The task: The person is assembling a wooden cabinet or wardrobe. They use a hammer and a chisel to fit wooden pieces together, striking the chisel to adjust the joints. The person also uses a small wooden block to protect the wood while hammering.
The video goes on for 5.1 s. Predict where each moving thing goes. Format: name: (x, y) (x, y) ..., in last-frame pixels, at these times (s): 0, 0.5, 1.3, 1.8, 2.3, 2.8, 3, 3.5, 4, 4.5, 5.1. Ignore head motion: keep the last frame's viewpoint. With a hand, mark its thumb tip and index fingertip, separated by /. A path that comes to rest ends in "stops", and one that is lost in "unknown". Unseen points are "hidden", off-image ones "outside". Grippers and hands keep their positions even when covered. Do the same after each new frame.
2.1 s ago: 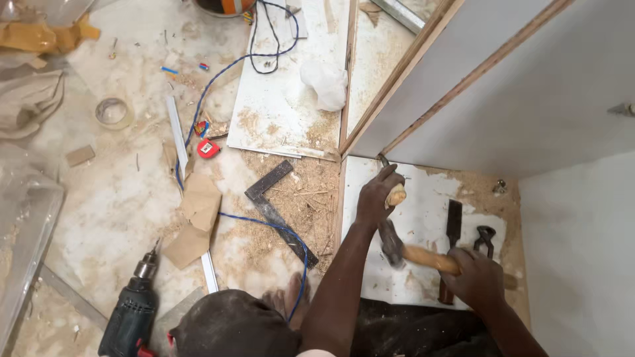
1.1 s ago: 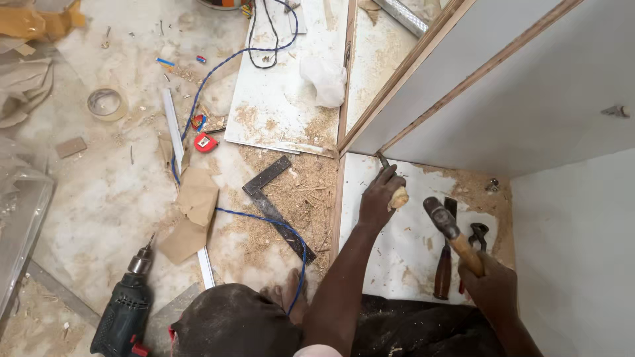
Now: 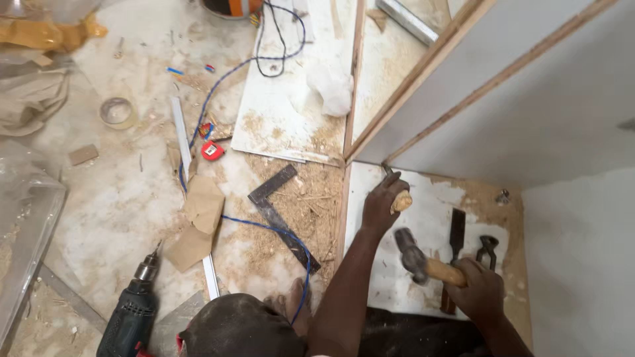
ball-peen hammer with wooden handle: (446, 273) (449, 239) (478, 253) (444, 251) (442, 243) (456, 250) (437, 231) (474, 267) (453, 261) (441, 251) (424, 234)
narrow chisel with green collar and pale wooden handle: (395, 184) (399, 170) (400, 177) (396, 184) (396, 179) (393, 177) (391, 171) (387, 152) (399, 168) (403, 163) (396, 165)
left hand: (400, 200)/(405, 185) (406, 182)/(411, 164) (405, 199)/(411, 180) (407, 198)/(409, 181) (403, 196)/(409, 178) (395, 186)/(403, 172) (393, 180)/(396, 168) (397, 163)/(387, 153) (404, 184)/(409, 166) (408, 182)/(411, 165) (403, 181)/(405, 164)
right hand: (445, 272)/(453, 260) (452, 258)/(460, 252) (470, 267)/(477, 261) (446, 264)/(455, 257) (439, 258)/(446, 252) (441, 253)/(447, 242) (436, 251)/(443, 245) (458, 281)/(460, 284) (441, 274)/(441, 276) (426, 265)/(425, 267) (414, 253)/(418, 258)

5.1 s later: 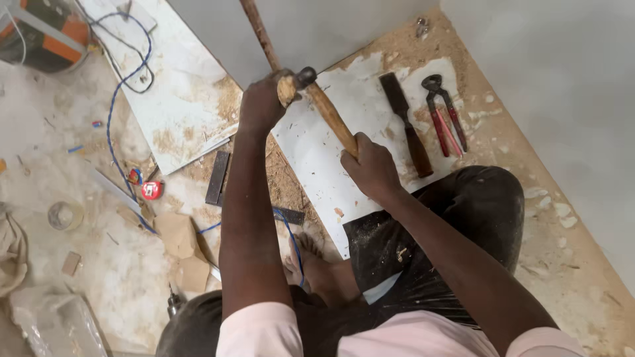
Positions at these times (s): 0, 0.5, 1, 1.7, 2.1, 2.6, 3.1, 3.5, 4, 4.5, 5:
ball-peen hammer with wooden handle: (340, 131) (341, 129) (353, 127) (347, 136) (344, 141) (334, 133) (350, 125) (359, 126) (353, 141) (343, 140) (345, 138)
narrow chisel with green collar and pale wooden handle: (284, 88) (285, 85) (273, 73) (272, 99) (283, 110) (280, 104) (275, 92) (278, 82) (294, 93) stops
left hand: (301, 97)/(292, 79) (303, 94)/(291, 78) (288, 81)/(281, 75) (293, 96)/(284, 85) (294, 99)/(288, 88) (302, 97)/(289, 80) (299, 97)/(285, 90) (303, 91)/(291, 82) (300, 95)/(302, 90) (306, 96)/(303, 81) (310, 102)/(304, 79)
right hand: (342, 154)/(353, 155) (341, 153)/(351, 152) (351, 152)/(361, 153) (351, 157)/(364, 154) (352, 159)/(363, 154) (347, 153)/(358, 145) (354, 150)/(368, 147) (361, 154)/(374, 152) (355, 164)/(365, 158) (351, 165)/(361, 160) (347, 163)/(356, 155)

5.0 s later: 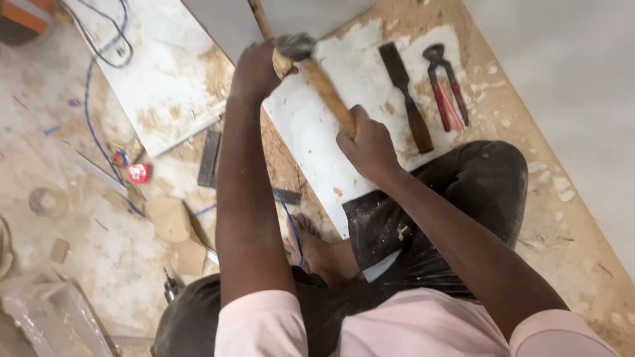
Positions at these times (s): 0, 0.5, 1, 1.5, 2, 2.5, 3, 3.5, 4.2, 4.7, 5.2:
ball-peen hammer with wooden handle: (336, 107) (355, 97) (397, 115) (381, 157) (411, 107) (419, 113) (403, 141) (402, 152) (415, 137) (418, 141) (417, 142)
narrow chisel with green collar and pale wooden handle: (280, 60) (261, 38) (310, 87) (305, 88) (308, 91) stops
left hand: (297, 69)/(289, 43) (271, 54)/(270, 33) (321, 98)/(326, 91) (317, 102)/(321, 97) (316, 106)/(324, 100) (318, 110)/(322, 106) (314, 115)/(320, 111) (315, 117)/(320, 113) (319, 112)/(322, 107) stops
right hand: (339, 134)/(348, 125) (353, 127)/(362, 123) (381, 141)/(387, 141) (365, 160)/(370, 170) (416, 125)/(427, 103) (422, 118)/(412, 110) (407, 138)/(403, 134) (400, 143)/(391, 138) (409, 146)/(414, 131) (411, 149)/(412, 134) (411, 147)/(411, 137)

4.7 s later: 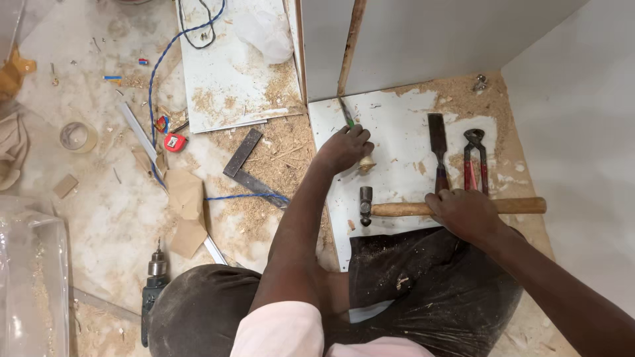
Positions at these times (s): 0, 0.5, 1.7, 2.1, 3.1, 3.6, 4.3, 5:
right hand: (431, 213)/(437, 201) (432, 212)/(435, 203) (431, 213)/(436, 203) (432, 215)/(437, 205) (436, 201)/(439, 196) (434, 199)/(428, 190) (445, 213)/(451, 197) (442, 218)/(443, 199)

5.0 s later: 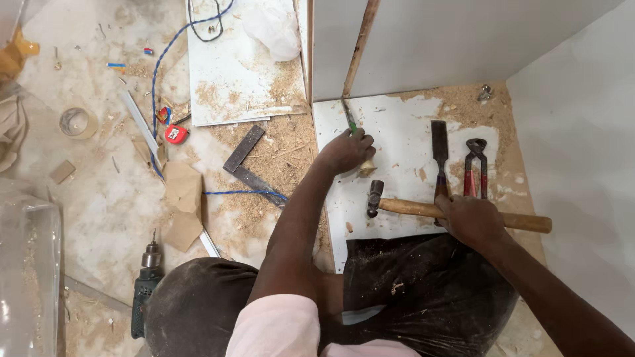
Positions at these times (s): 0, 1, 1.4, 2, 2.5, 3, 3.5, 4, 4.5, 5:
ball-peen hammer with wooden handle: (449, 213) (432, 218) (429, 213) (444, 216) (440, 215) (442, 213) (435, 217) (435, 189) (437, 208) (436, 191)
right hand: (441, 222)/(444, 203) (431, 216)/(433, 212) (427, 210)/(431, 206) (439, 225)/(440, 209) (436, 221)/(439, 208) (437, 225)/(440, 207) (432, 215)/(434, 208) (433, 198)/(436, 189) (434, 216)/(439, 200) (434, 194)/(438, 189)

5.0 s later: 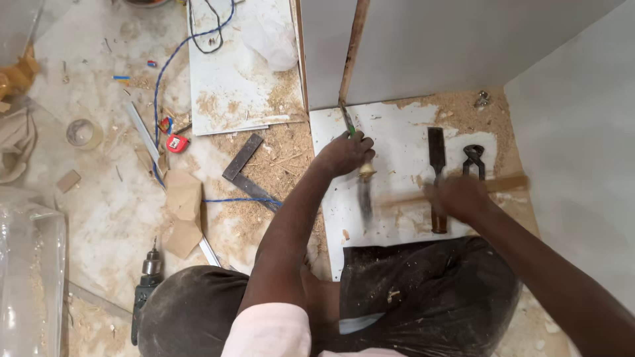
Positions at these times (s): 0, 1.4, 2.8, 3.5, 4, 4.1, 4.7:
ball-peen hammer with wooden handle: (435, 195) (437, 200) (439, 211) (427, 234) (426, 232) (426, 232) (433, 226)
narrow chisel with green collar and pale wooden handle: (355, 138) (357, 136) (348, 153) (354, 148) stops
left hand: (360, 157)/(367, 153) (363, 156)/(369, 153) (359, 151)/(339, 144) (357, 148)/(348, 140) stops
right hand: (433, 199)/(437, 193) (438, 202)/(444, 197) (428, 224)/(445, 219) (416, 240)/(432, 229) (414, 239)/(430, 228) (416, 238)/(431, 226) (421, 232)/(436, 218)

